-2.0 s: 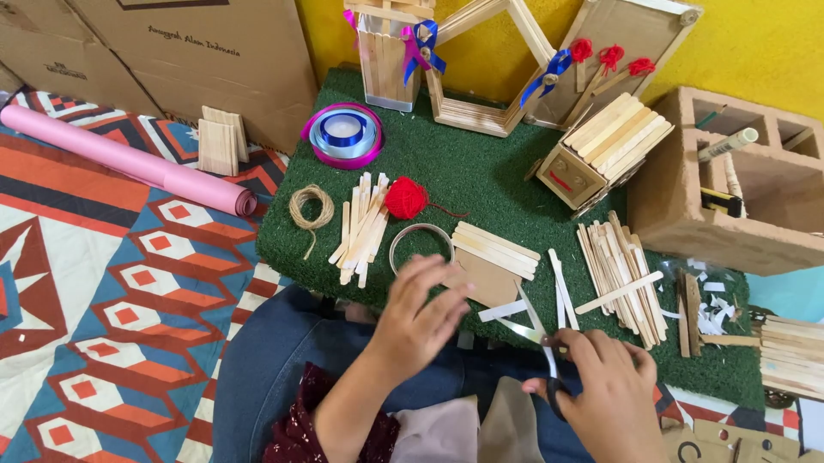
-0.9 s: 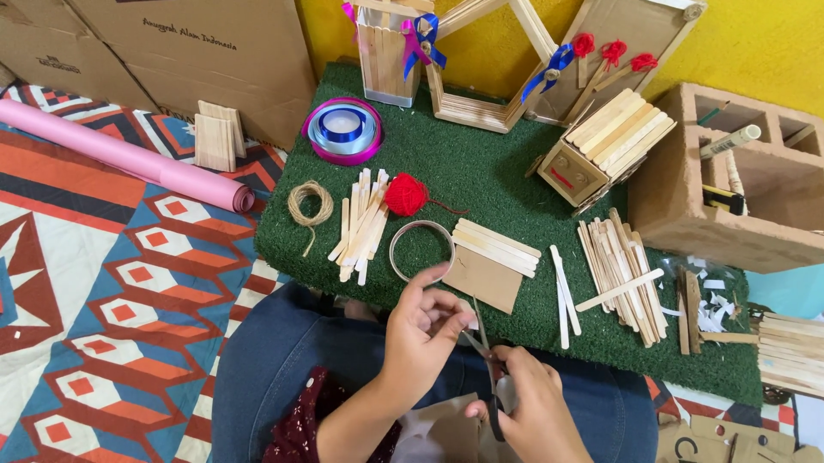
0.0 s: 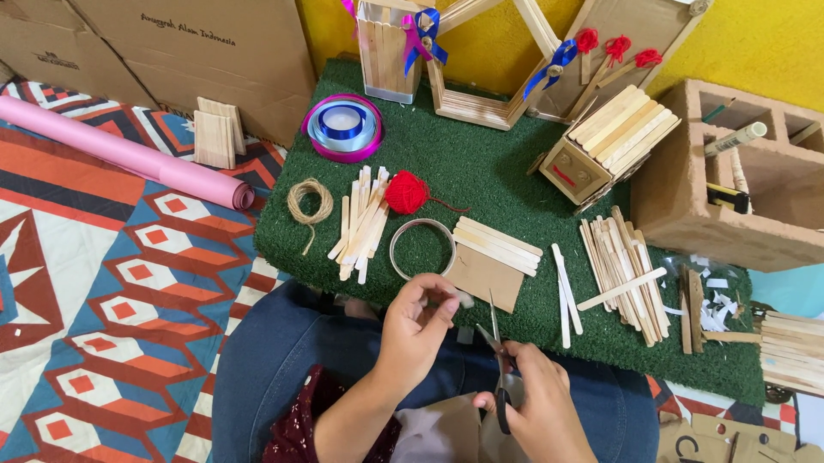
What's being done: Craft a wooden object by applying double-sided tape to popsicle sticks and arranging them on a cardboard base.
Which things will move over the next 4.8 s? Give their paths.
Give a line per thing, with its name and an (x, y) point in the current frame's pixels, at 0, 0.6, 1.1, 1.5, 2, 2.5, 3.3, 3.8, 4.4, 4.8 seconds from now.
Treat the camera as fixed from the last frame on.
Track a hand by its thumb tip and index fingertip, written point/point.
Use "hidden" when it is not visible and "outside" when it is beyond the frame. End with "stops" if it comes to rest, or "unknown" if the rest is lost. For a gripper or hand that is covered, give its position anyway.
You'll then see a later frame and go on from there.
black-handled scissors: (498, 355) (497, 355) (498, 353) (482, 351) (482, 349) (480, 348) (479, 346) (478, 347) (480, 347) (491, 351)
white strip of double-sided tape: (461, 298) (462, 303) (459, 304) (468, 309) (474, 311) (473, 310) (466, 308) (465, 307) (464, 307) (471, 314)
left hand: (455, 302)/(454, 297) (452, 301)/(449, 297) (454, 301)/(449, 291) (458, 307)/(457, 292) (464, 314)/(459, 289) (466, 313)/(461, 299) (460, 305)/(458, 311) (459, 305)/(454, 311) (462, 305)/(458, 311) (467, 314)/(465, 317)
right hand: (474, 397)/(498, 351) (475, 392)/(497, 355) (478, 392)/(495, 358) (459, 390)/(479, 355) (462, 390)/(475, 352) (458, 386)/(476, 367) (459, 386)/(479, 372) (459, 389)/(478, 372) (465, 387)/(488, 380) (471, 388)/(501, 364)

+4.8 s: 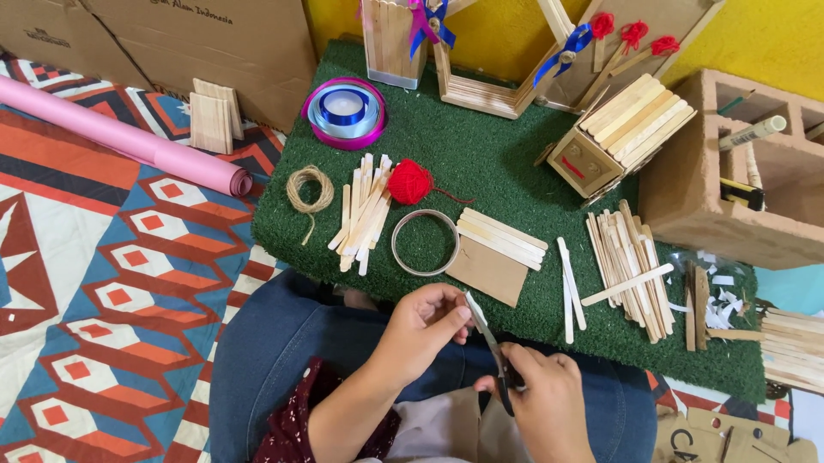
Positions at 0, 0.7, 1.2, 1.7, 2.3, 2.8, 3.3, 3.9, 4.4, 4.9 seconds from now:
black-handled scissors: (493, 346) (513, 368) (516, 363) (573, 294) (505, 193) (519, 183) stops
wooden popsicle stick: (627, 284) (627, 284) (627, 284) (627, 284) (627, 284) (627, 284) (627, 284) (635, 286) (519, 337) (501, 316)
white strip of double-sided tape: (474, 310) (480, 345) (489, 347) (458, 290) (453, 291) (483, 296) (532, 330) (618, 291) (589, 298) (555, 306)
white strip of double-sided tape: hidden (476, 320) (481, 321) (392, 255) (397, 247) (418, 255) (457, 263) (433, 251) (450, 285) (443, 277)
left hand: (469, 310)/(468, 313) (462, 309)/(477, 283) (462, 322)/(477, 326) (422, 299)/(396, 259) (425, 304)/(399, 253) (451, 313)/(421, 264) (488, 331)/(462, 268) (467, 313)/(440, 260) (490, 325)/(448, 287) (484, 313)/(446, 279)
right hand: (472, 383)/(502, 360) (515, 376)/(524, 351) (544, 390)/(530, 351) (562, 337)/(599, 306) (553, 237)/(534, 223) (502, 296)/(499, 300) (559, 343)/(552, 346) (624, 293)/(625, 278) (532, 342)/(568, 311) (555, 334)/(567, 317)

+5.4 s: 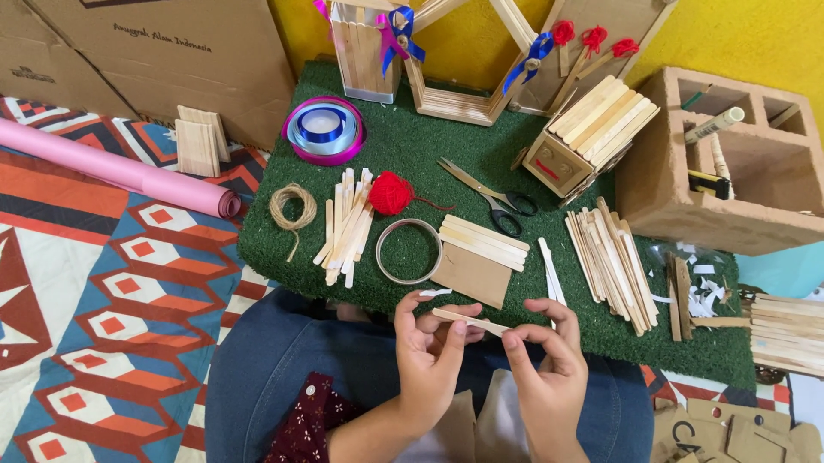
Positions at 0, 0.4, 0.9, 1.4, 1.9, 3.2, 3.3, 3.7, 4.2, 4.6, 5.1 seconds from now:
wooden popsicle stick: (479, 324) (480, 323) (482, 322) (479, 323) (479, 323) (481, 322) (482, 322) (482, 325) (482, 323) (479, 316) (492, 307)
white strip of double-sided tape: (493, 328) (484, 327) (485, 323) (483, 325) (483, 322) (484, 321) (485, 321) (487, 324) (486, 323) (485, 316) (496, 308)
right hand: (508, 332)/(506, 340) (504, 331)/(503, 336) (508, 328)/(504, 334) (507, 330)/(500, 338) (508, 328)/(501, 334) (505, 327)/(499, 331) (505, 327)/(499, 331) (504, 327)/(500, 331) (500, 320)/(507, 330) (524, 325)/(562, 307) (524, 316)/(518, 308)

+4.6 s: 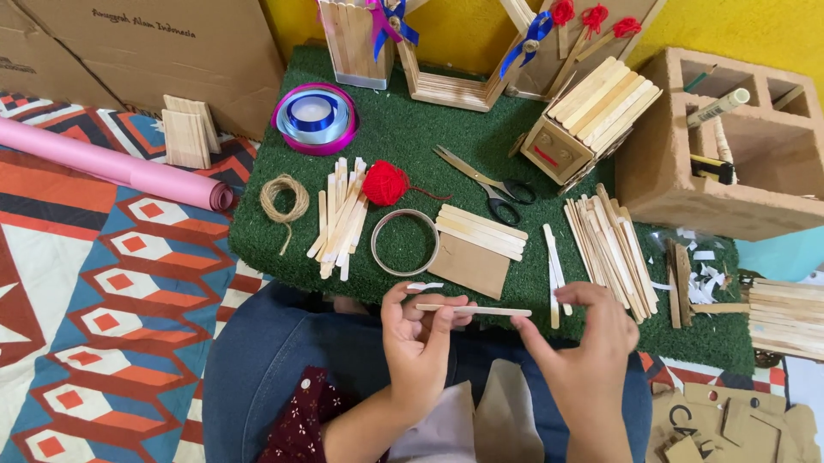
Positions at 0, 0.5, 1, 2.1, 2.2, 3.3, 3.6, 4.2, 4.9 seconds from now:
wooden popsicle stick: (474, 310) (487, 301) (561, 264) (571, 277) stops
wooden popsicle stick: hidden hidden hidden hidden hidden (626, 268) (630, 272) (461, 327) (492, 331)
white strip of double-sided tape: (480, 310) (490, 302) (561, 264) (571, 277) stops
white strip of double-sided tape: (425, 286) (423, 273) (432, 296) (507, 328) (525, 319) hidden hidden (482, 355) (488, 335)
left hand: (444, 309)/(422, 286) (450, 313)/(423, 280) (437, 311)/(431, 295) (486, 336)/(497, 323) (487, 335)/(472, 307) (466, 329)/(462, 302) (464, 327)/(463, 302) (462, 318)/(469, 315) (476, 330)/(499, 329)
right hand: (520, 318)/(558, 299) (519, 309)/(514, 301) (591, 287)/(583, 278) (524, 333)/(525, 341) (544, 329)/(542, 329) (622, 286)/(644, 280) (636, 289)/(648, 286) (498, 362)/(501, 355) (505, 337)/(505, 342)

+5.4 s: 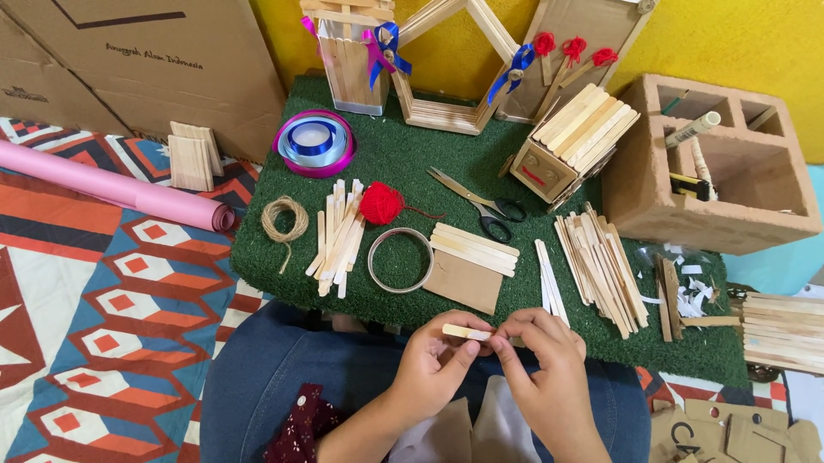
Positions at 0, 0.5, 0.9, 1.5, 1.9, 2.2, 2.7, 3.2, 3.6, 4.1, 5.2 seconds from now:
roll of double-sided tape: (400, 260) (400, 260) (400, 260) (400, 260) (400, 260) (400, 260) (399, 261) (420, 281) (446, 311) (457, 320) (452, 337)
wooden popsicle stick: (483, 336) (483, 335) (482, 332) (476, 334) (464, 321) (471, 333) (548, 281) (544, 286) stops
white strip of double-sided tape: (480, 336) (479, 333) (478, 332) (477, 334) (467, 322) (472, 333) (548, 281) hidden hidden hidden hidden
left hand: (478, 340)/(489, 331) (474, 334)/(487, 329) (469, 331)/(485, 329) (459, 335)/(474, 331) (449, 321)/(459, 314) (458, 327)/(475, 327) (412, 291)/(409, 284) (433, 317)/(432, 312) (466, 355)/(466, 344) (477, 358)/(479, 350) (484, 362)/(481, 358)
right hand: (495, 339)/(495, 345) (494, 338)/(495, 344) (492, 337)/(495, 341) (484, 338)/(530, 353) (493, 339)/(508, 322) (485, 341)/(492, 345) (562, 300)/(560, 298) (503, 320)/(502, 303) (471, 351)/(483, 321) (485, 351)/(490, 331) (498, 356)/(493, 345)

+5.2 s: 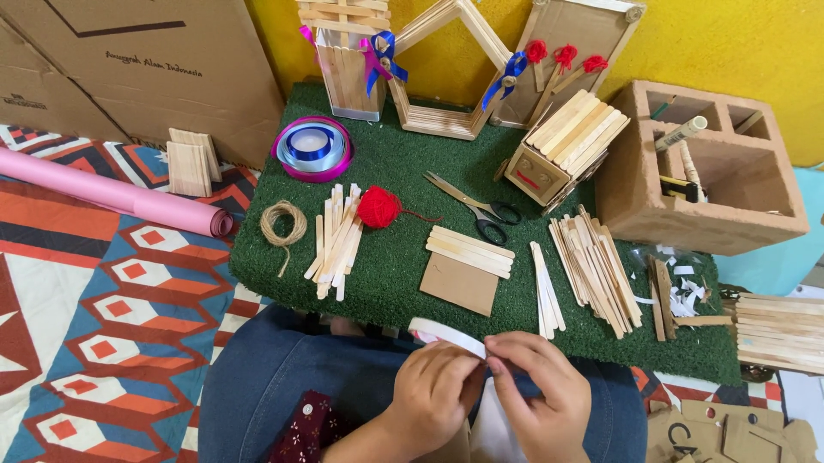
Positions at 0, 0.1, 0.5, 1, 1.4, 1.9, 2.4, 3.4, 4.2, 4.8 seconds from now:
black-handled scissors: (472, 205) (472, 205) (472, 205) (472, 205) (475, 207) (476, 208) (543, 274) (496, 369) (500, 361) (509, 369)
roll of double-sided tape: (449, 340) (453, 335) (459, 328) (438, 349) (427, 329) (426, 331) (415, 325) (433, 351) stops
left hand: (481, 364)/(478, 360) (481, 360)/(473, 349) (474, 374)/(479, 345) (436, 344)/(447, 334) (414, 334)/(412, 312) (419, 344)/(424, 298) (421, 338)/(424, 296) (438, 358)/(441, 303) (436, 357)/(437, 296) (437, 371)/(444, 299)
right hand: (495, 357)/(489, 346) (497, 357)/(492, 344) (498, 370)/(489, 353) (469, 308)/(470, 304) (492, 236)/(496, 210) (500, 226)/(490, 202) (556, 326)/(545, 270) (487, 422)/(502, 361) (492, 411)/(510, 352) (515, 413)/(520, 369)

